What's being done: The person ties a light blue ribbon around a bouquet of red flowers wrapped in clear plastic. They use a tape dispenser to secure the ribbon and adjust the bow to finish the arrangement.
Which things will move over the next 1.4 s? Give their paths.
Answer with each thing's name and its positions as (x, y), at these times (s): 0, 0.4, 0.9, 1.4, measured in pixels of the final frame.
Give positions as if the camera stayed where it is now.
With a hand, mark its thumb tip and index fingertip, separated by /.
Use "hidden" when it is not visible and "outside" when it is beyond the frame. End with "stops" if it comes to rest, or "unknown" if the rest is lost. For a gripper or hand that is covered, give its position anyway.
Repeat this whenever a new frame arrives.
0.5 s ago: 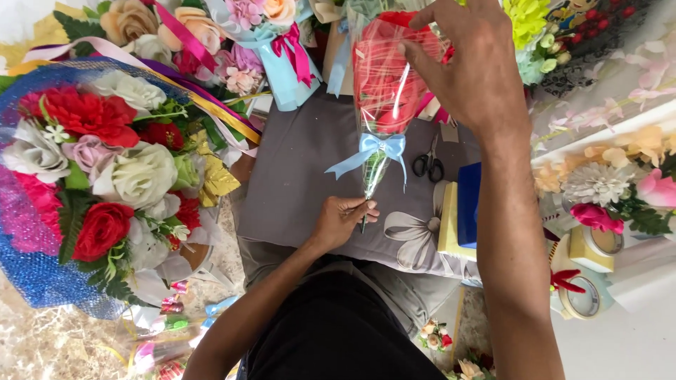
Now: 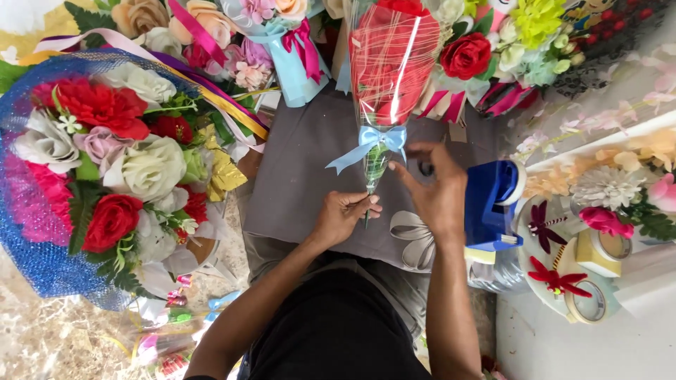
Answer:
red flower bouquet in clear plastic with light blue bow: (386, 89) (389, 91) (385, 90) (369, 83)
right hand: (388, 165)/(409, 151) (404, 157)/(399, 159) (401, 162)/(399, 158) (389, 203)/(391, 189)

